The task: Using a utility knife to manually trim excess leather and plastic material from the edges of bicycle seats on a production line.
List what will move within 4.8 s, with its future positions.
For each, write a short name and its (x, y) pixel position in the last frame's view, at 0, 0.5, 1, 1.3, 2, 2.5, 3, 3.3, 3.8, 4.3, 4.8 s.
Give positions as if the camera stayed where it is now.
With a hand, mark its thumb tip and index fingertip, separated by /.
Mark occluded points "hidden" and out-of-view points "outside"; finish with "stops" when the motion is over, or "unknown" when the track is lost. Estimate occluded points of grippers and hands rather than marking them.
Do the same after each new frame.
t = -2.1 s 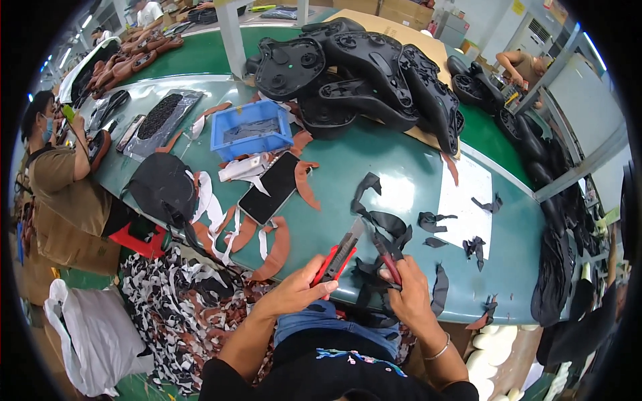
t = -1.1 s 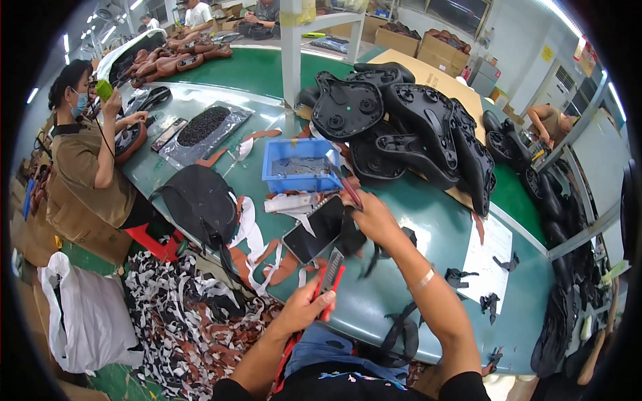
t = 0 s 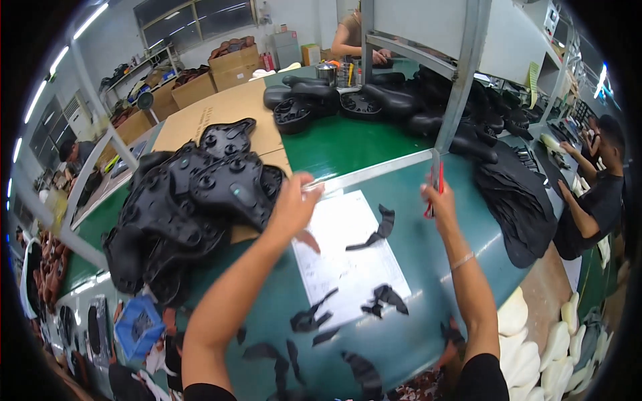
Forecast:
red utility knife: (435, 182) (424, 112) (449, 181) (480, 151) (465, 257) (362, 347) (351, 373) (342, 369) (335, 374) (351, 385) (343, 375)
wide black bicycle seat: (395, 100) (394, 97) (385, 191) stops
narrow black bicycle seat: (469, 147) (469, 147) (469, 147) (467, 150) (444, 200) (442, 207) stops
black bicycle seat with green sticker: (296, 113) (296, 113) (284, 116) (294, 126) (284, 246) (298, 391) (289, 396) (291, 395) (290, 394) (285, 397) (290, 377)
black leather strip: hidden hidden hidden hidden hidden hidden hidden hidden hidden (290, 379) (265, 317)
left hand: (321, 188)/(308, 179) (283, 120)/(269, 137) (278, 123)/(276, 128) (278, 130)/(277, 135) (218, 246)/(219, 217) (307, 337)/(306, 330) (319, 370)/(304, 372) (315, 377)/(303, 385) (310, 396)/outside (295, 386)/(286, 386) (252, 319)/(271, 331)
right hand: (422, 188)/(425, 178) (414, 114)/(419, 110) (451, 183)/(441, 173) (482, 168)/(488, 152) (453, 264)/(464, 253) (353, 362)/(357, 343) (349, 387)/(350, 360) (363, 385)/(343, 364) (357, 389)/(332, 372) (363, 399)/(352, 380) (352, 389)/(345, 367)

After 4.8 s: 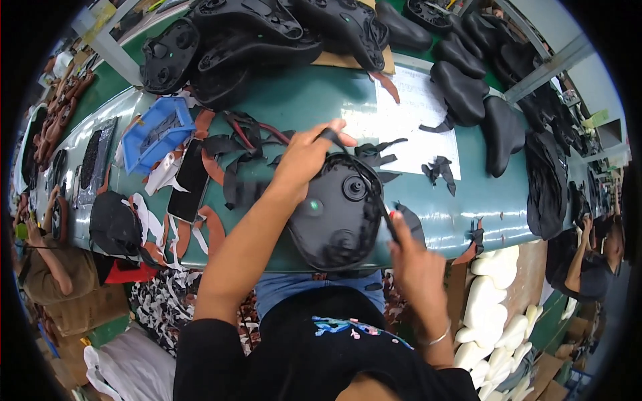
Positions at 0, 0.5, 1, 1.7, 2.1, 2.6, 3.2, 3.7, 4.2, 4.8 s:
red utility knife: (392, 225) (414, 211) (427, 235) (416, 282) (405, 193) (405, 232) (434, 48) (439, 98) (429, 228) (395, 260)
black bicycle seat with green sticker: (333, 213) (372, 249) (367, 255) (351, 242) (339, 235) (340, 233) outside outside outside hidden
black bicycle seat: (404, 29) (404, 29) (404, 29) (404, 29) (404, 29) (404, 29) (404, 29) (441, 65) (345, 201) (337, 215)
black leather strip: (332, 137) (204, 232) (395, 213) (200, 224) (348, 130) stops
left hand: (337, 123)/(347, 146) (210, 225)/(224, 258) (414, 221)/(422, 214) (205, 174)/(165, 200) (354, 216)/(349, 192) (277, 145)/(257, 130) outside (318, 84)/(330, 99) (337, 165)/(332, 152) (325, 191)/(319, 174)
right hand: (393, 246)/(399, 215) (434, 228)/(415, 204) (437, 252)/(429, 221) (403, 297)/(427, 272) (396, 216)/(418, 181) (391, 248)/(406, 225) (420, 48)/(425, 44) (423, 109)/(429, 85) (421, 247)/(436, 216) (390, 280)/(403, 247)

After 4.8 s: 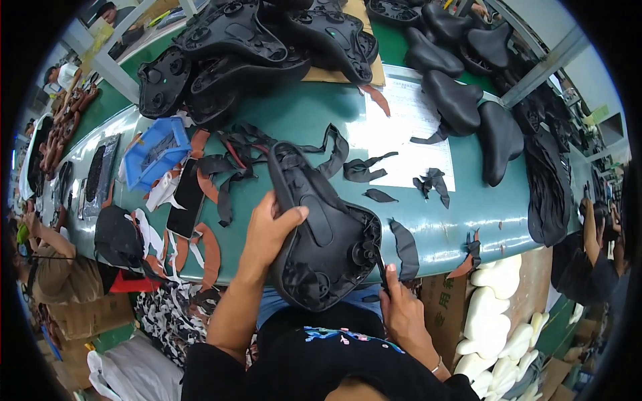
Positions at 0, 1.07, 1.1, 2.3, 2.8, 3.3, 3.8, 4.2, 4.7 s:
red utility knife: (384, 275) (365, 242) (369, 249) (367, 244) (363, 237) (368, 234) (384, 262) (391, 277) (391, 256)
black bicycle seat: (323, 233) (299, 261) (299, 261) (301, 227) (291, 221) (298, 205) (284, 283) (310, 281) (320, 278)
black leather strip: hidden (321, 218) (322, 223) (312, 157) (264, 160) (293, 153) (223, 188) (303, 204) (211, 345)
left hand: (306, 211)/(302, 194) (316, 209)/(310, 227) (309, 199)/(308, 221) (310, 139)/(317, 166) (241, 134)/(276, 138) (292, 150)/(288, 149) (227, 163)/(248, 202) (320, 201)/(324, 202) (226, 365)/(235, 351)
right hand: (380, 294)/(392, 262) (382, 268)/(371, 237) (382, 273)/(372, 242) (373, 267)/(375, 232) (374, 266)/(372, 229) (382, 251)/(373, 218) (397, 278)/(373, 250) (402, 294)/(390, 261) (364, 275)/(400, 243)

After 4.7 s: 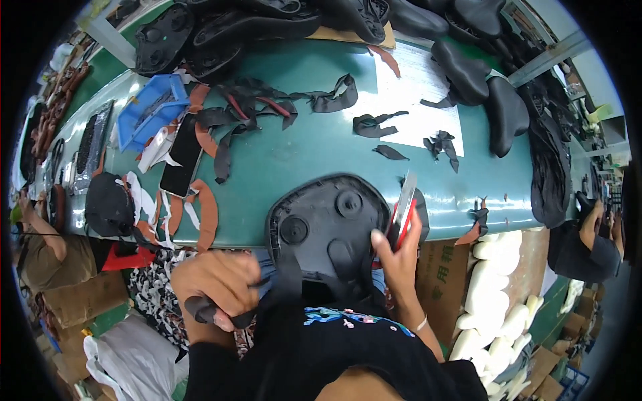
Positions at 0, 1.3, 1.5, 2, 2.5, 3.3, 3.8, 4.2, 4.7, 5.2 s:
red utility knife: (403, 216) (406, 268) (430, 253) (439, 40) (470, 41) (407, 188) (394, 241) (424, 155) (387, 198) (394, 215)
black bicycle seat: (329, 236) (327, 212) (333, 218) outside outside stops
black bicycle seat: (416, 18) (416, 18) (416, 18) (416, 18) (436, 14) (334, 179) (318, 199) (318, 217) (321, 222) (324, 211)
short black leather strip: hidden hidden hidden hidden hidden hidden hidden hidden (354, 179) (356, 145)
left hand: (226, 333)/(236, 316) (358, 225)/(355, 217) (330, 144)/(321, 144) (163, 14)/(168, 19) (211, 36)/(222, 39) (343, 129)/(336, 120) (296, 156)/(293, 154) (271, 186)/(244, 170) (357, 192)/(345, 196) (322, 119)/(310, 115)
right hand: (375, 235)/(412, 203) (417, 283)/(393, 258) (417, 267)/(425, 242) (430, 34)/(431, 34) (455, 40)/(460, 35) (415, 205)/(401, 178) (390, 265)/(402, 229) (408, 180)/(418, 150) (402, 229)/(396, 197) (406, 245)/(404, 212)

